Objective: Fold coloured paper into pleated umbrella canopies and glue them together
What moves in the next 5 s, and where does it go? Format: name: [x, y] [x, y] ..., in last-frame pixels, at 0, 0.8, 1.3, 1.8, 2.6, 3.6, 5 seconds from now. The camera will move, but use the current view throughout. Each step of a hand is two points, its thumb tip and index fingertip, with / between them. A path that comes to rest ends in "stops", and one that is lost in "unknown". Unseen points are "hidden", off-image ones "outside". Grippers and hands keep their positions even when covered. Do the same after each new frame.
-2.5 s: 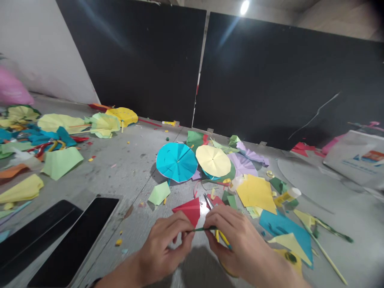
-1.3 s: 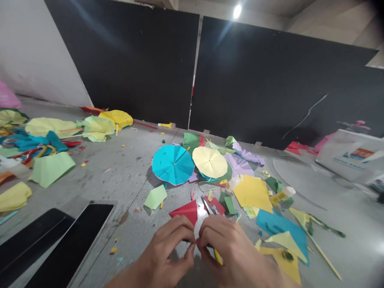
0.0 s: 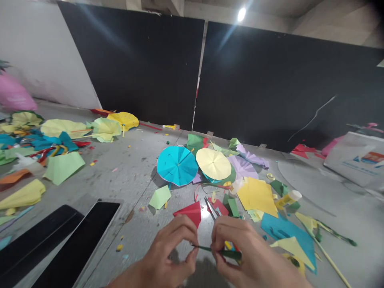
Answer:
dark green folded paper: [221, 252] [242, 247] [204, 244] [205, 251] [204, 248] [193, 239] [203, 240]
left hand: [190, 249]/[198, 254] [183, 229]/[185, 236] [203, 248]/[202, 264] [201, 253]/[197, 276] [199, 248]/[201, 260] [188, 237]/[193, 248] [193, 245]/[198, 243]
right hand: [225, 255]/[219, 257] [243, 247]/[241, 251] [214, 247]/[209, 247] [221, 252]/[211, 255] [221, 245]/[216, 247] [233, 229]/[229, 231] [217, 237]/[212, 248]

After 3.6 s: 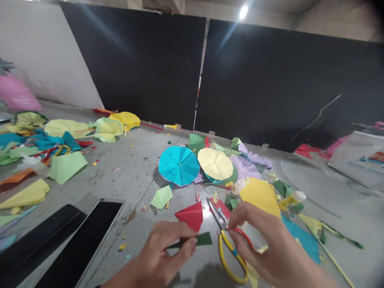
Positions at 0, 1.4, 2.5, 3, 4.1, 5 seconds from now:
dark green folded paper: [195, 241] [206, 241] [206, 252] [203, 240] [208, 257] [204, 265]
left hand: [190, 239]/[195, 250] [195, 246]/[200, 245] [191, 252]/[198, 261] [201, 234]/[200, 243] [199, 264]/[204, 246] [195, 259]/[200, 267]
right hand: [236, 230]/[232, 233] [220, 238]/[215, 250] [230, 249]/[218, 250] [213, 252]/[205, 253] [222, 248]/[214, 257] [217, 253]/[213, 273]

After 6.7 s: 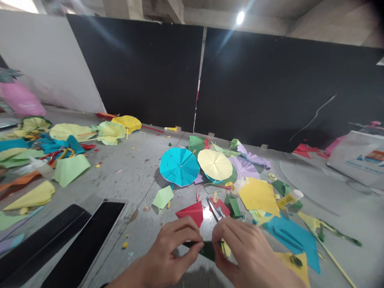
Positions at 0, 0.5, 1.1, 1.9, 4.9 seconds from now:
dark green folded paper: [206, 249] [204, 258] [191, 224] [208, 236] [212, 232]
left hand: [200, 242]/[204, 248] [198, 247]/[206, 258] [186, 214]/[187, 223] [196, 232]/[195, 237] [198, 231]/[196, 236]
right hand: [225, 243]/[215, 249] [216, 249]/[209, 257] [231, 228]/[226, 226] [217, 238]/[209, 228] [226, 246]/[212, 237]

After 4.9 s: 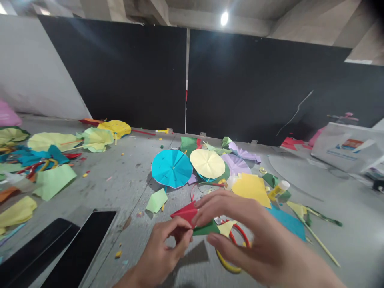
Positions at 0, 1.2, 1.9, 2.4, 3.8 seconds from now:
dark green folded paper: [206, 230] [197, 239] [196, 240] [198, 237] [195, 243]
left hand: [192, 231]/[191, 236] [184, 242]/[187, 242] [187, 244]/[189, 244] [188, 240]/[190, 243] [185, 240]/[189, 241]
right hand: [215, 241]/[201, 234] [208, 241]/[202, 242] [212, 241]/[206, 246] [211, 235]/[206, 242] [205, 232]/[203, 241]

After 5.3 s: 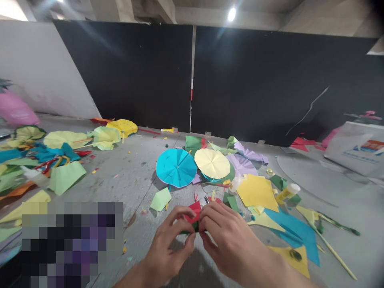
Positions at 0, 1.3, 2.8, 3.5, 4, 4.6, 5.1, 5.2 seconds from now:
dark green folded paper: [195, 227] [197, 225] [197, 235] [207, 227] [203, 219] [198, 234] stops
left hand: [189, 231]/[193, 238] [194, 234]/[201, 240] [191, 234]/[193, 239] [185, 229]/[189, 224] [186, 223]/[183, 232] [195, 235]/[195, 238] [195, 232]/[197, 239] [195, 233]/[195, 243]
right hand: [204, 230]/[197, 234] [209, 232]/[203, 239] [214, 234]/[199, 236] [224, 214]/[222, 228] [217, 211]/[216, 218] [207, 228]/[206, 235] [203, 231]/[203, 237] [207, 229]/[206, 237]

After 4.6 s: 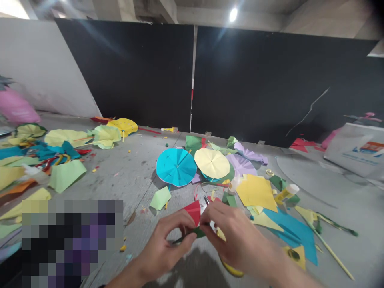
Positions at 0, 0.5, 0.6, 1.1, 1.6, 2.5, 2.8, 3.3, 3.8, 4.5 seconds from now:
dark green folded paper: [197, 233] [198, 230] [198, 232] [198, 229] [197, 235] [199, 240] [209, 226] [200, 235] [203, 234] [212, 221]
left hand: [194, 233]/[194, 237] [194, 231]/[196, 238] [194, 232]/[194, 241] [194, 231]/[197, 233] [193, 236]/[196, 241] [192, 243]/[193, 250] [187, 237]/[185, 245] [190, 237]/[190, 244] [189, 236]/[188, 246] [189, 230]/[187, 233]
right hand: [206, 227]/[205, 233] [202, 230]/[202, 236] [206, 228]/[205, 236] [211, 226]/[208, 236] [206, 231]/[205, 240] [209, 239]/[207, 250] [225, 222]/[220, 236] [208, 234]/[206, 245] [216, 230]/[210, 242] [222, 219]/[218, 229]

